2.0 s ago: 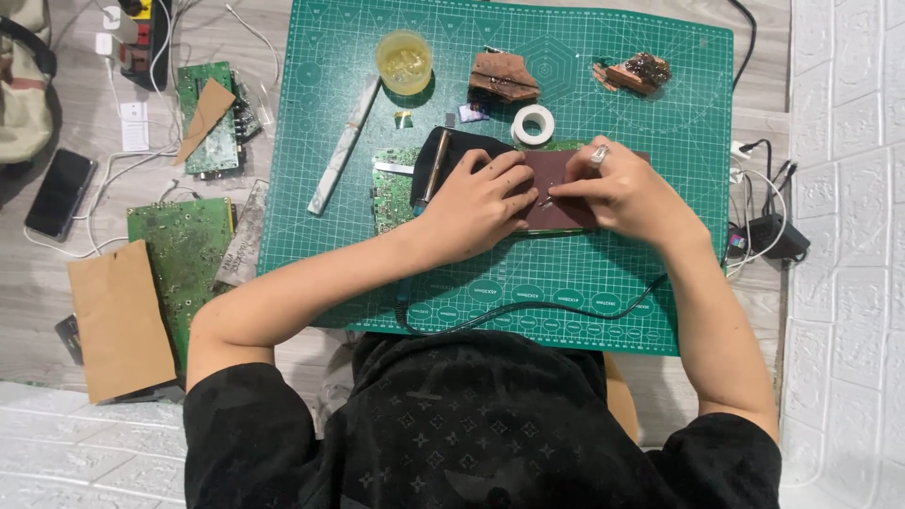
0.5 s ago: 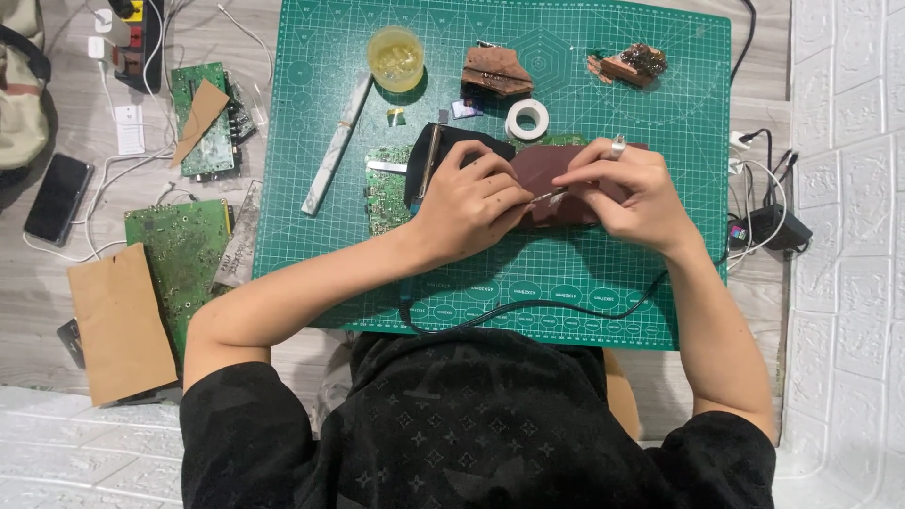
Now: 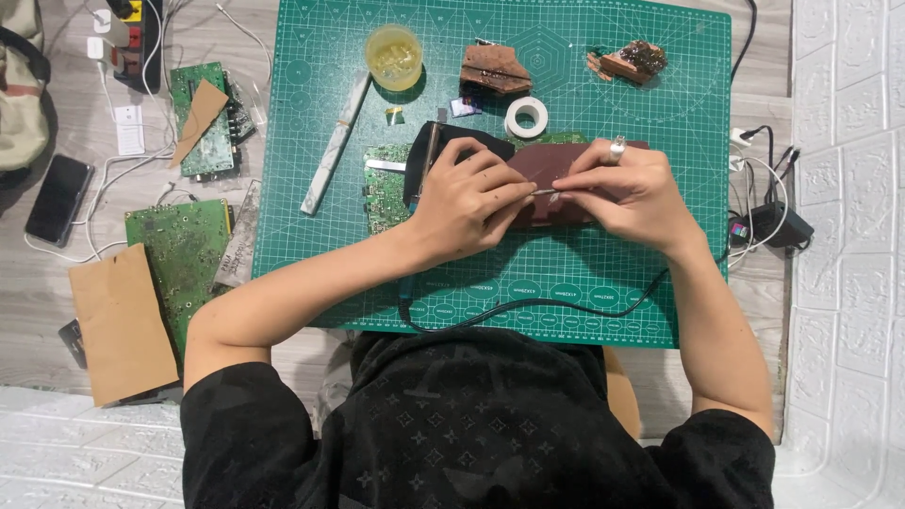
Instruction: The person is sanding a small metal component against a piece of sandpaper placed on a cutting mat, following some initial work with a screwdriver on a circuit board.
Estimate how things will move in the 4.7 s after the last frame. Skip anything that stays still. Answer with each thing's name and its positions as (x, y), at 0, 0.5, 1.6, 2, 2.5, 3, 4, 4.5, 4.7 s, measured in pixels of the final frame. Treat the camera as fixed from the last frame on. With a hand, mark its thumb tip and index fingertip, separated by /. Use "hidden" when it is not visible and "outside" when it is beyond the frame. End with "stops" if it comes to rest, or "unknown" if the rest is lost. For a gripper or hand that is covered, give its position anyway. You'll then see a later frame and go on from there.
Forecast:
small metal soldering tip: (546, 192) (548, 194) (552, 168) (547, 174) (547, 177) (549, 168) (551, 167) (544, 169) (556, 171)
right hand: (565, 191)/(564, 193) (567, 191)/(562, 194) (574, 172)/(570, 170) (576, 181)/(567, 172) (567, 175)/(568, 170) (579, 170)/(565, 173) (579, 172)/(566, 173) (582, 176)/(559, 174) (590, 171)/(568, 175)

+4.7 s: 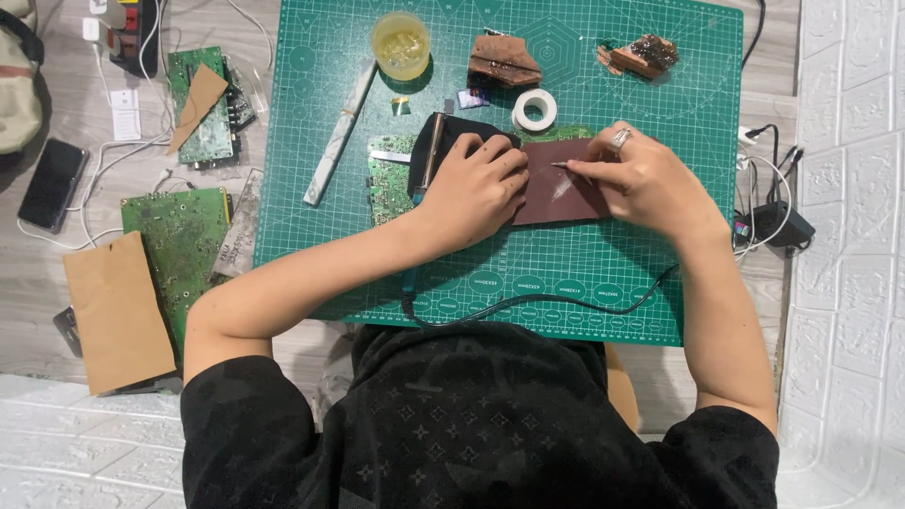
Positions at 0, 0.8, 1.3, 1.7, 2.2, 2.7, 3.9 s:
right hand: (597, 166)/(575, 169) (586, 163)/(568, 172) (583, 164)/(565, 176) (592, 159)/(576, 171) (582, 161)/(574, 172) (578, 166)/(572, 169) (596, 164)/(571, 165)

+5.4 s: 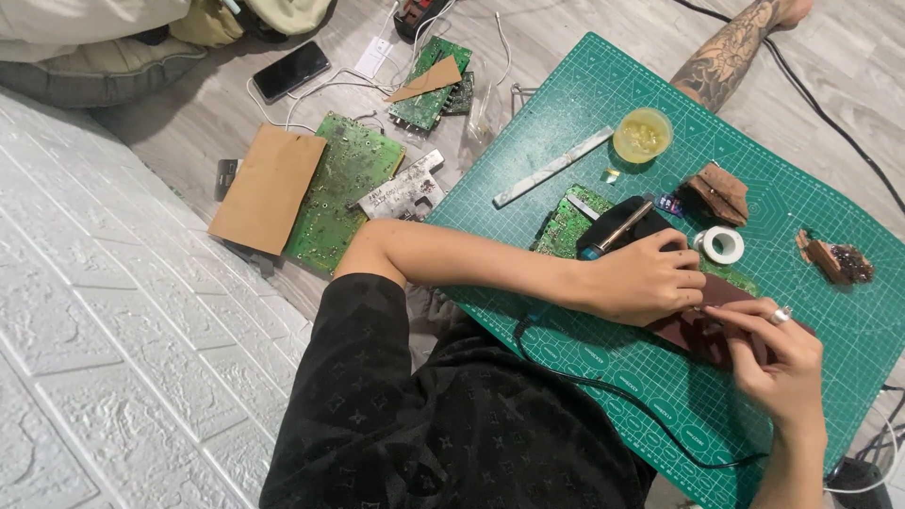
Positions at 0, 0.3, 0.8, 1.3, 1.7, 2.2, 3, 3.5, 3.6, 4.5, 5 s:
reddish-brown sandpaper sheet: (713, 322) (715, 323) (735, 328) (736, 331) (738, 331) (742, 337) (735, 341) (724, 336) (725, 336) (721, 338) (717, 335)
left hand: (681, 300)/(691, 293) (680, 297)/(694, 291) (698, 302)/(695, 293) (686, 304)/(695, 296) (688, 308)/(691, 299) (692, 308)/(696, 298) (669, 323)/(695, 308) (667, 319)/(681, 302) stops
right hand: (732, 339)/(713, 315) (732, 340)/(712, 314) (716, 326)/(718, 316) (718, 325)/(721, 318) (716, 330)/(724, 324) (724, 320)/(728, 319) (729, 327)/(728, 316) (741, 336)/(725, 308) (741, 337)/(725, 306) (732, 337)/(720, 308) (733, 335)/(720, 305)

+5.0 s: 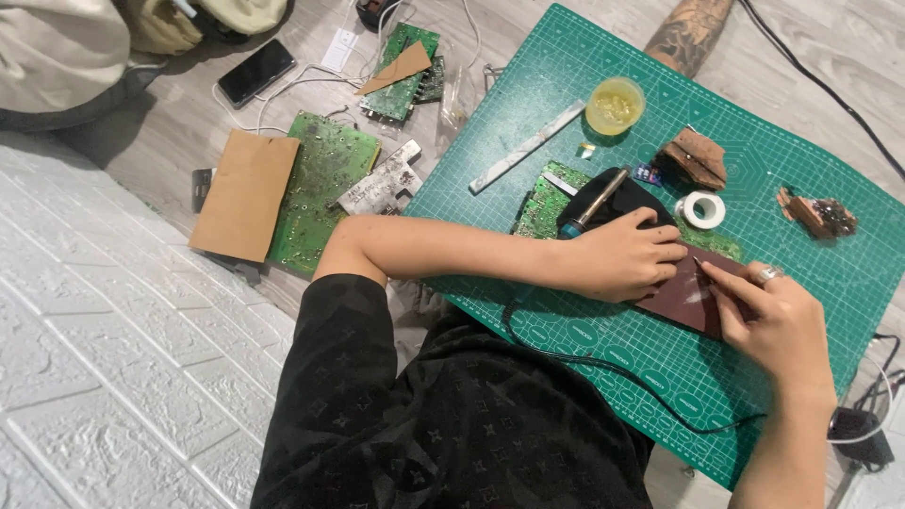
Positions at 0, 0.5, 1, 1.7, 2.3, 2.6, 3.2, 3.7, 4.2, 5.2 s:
small metal soldering tip: (700, 263) (700, 265) (702, 269) (705, 270) (688, 269) (696, 272) (708, 279) (683, 274) (699, 277) (693, 264)
left hand: (653, 284)/(665, 266) (659, 288)/(670, 270) (651, 289)/(668, 272) (655, 289)/(670, 272) (655, 288)/(664, 272) (653, 288)/(663, 272) (650, 289)/(657, 267) (649, 288)/(711, 240) stops
right hand: (724, 294)/(710, 265) (727, 293)/(712, 268) (732, 284)/(714, 278) (737, 281)/(716, 279) (712, 289)/(700, 279) (725, 294)/(710, 281) (743, 295)/(723, 282) (723, 287)/(704, 285) (735, 283)/(711, 283) (715, 285)/(707, 274)

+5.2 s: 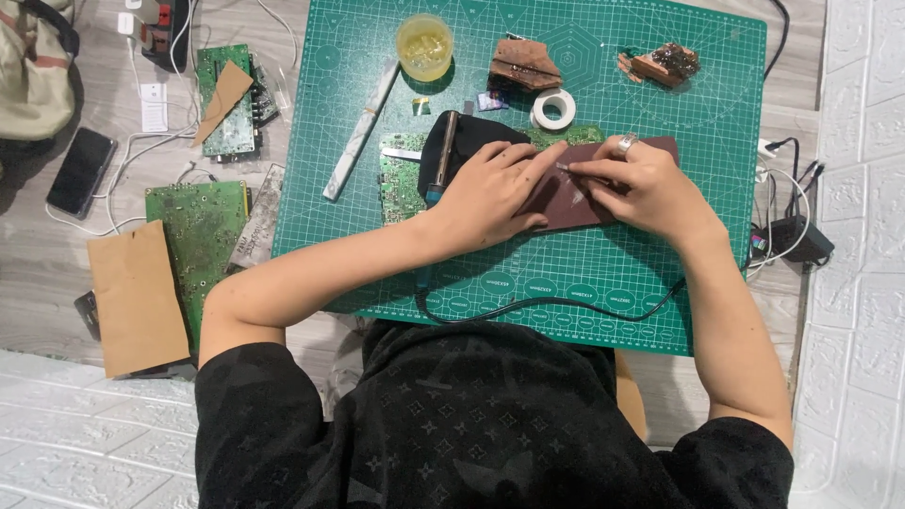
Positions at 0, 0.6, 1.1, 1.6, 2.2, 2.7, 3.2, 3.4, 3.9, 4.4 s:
small metal soldering tip: (566, 167) (628, 153) (641, 152) (641, 155) (561, 172) (557, 170) (555, 174) (558, 172) (569, 156) (576, 155)
left hand: (542, 220)/(563, 137) (543, 219)/(562, 142) (546, 220)/(563, 144) (545, 220)/(563, 143) (543, 216)/(558, 135) (544, 209)/(560, 135) (545, 208)/(560, 137) (545, 211)/(560, 135) (543, 217)/(558, 126) (545, 217)/(562, 119)
right hand: (594, 177)/(581, 171) (613, 157)/(630, 154) (646, 170)/(647, 149) (645, 169)/(641, 155) (582, 188)/(566, 168) (578, 187)/(563, 161) (588, 190)/(563, 167) (587, 191)/(564, 170) (590, 166)/(575, 156) (589, 154)/(583, 150)

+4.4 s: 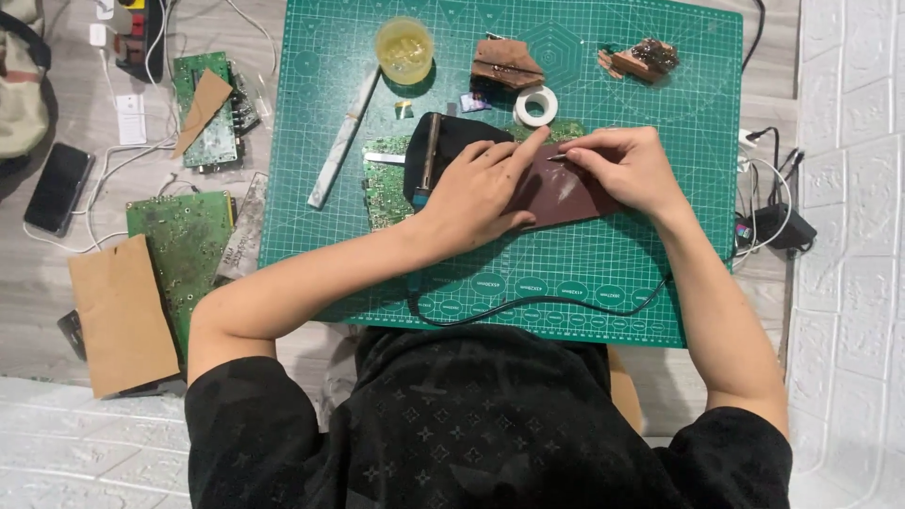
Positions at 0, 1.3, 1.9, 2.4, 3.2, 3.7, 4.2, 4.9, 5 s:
left hand: (530, 220)/(543, 122) (531, 221)/(543, 142) (531, 221)/(542, 144) (532, 223)/(543, 147) stops

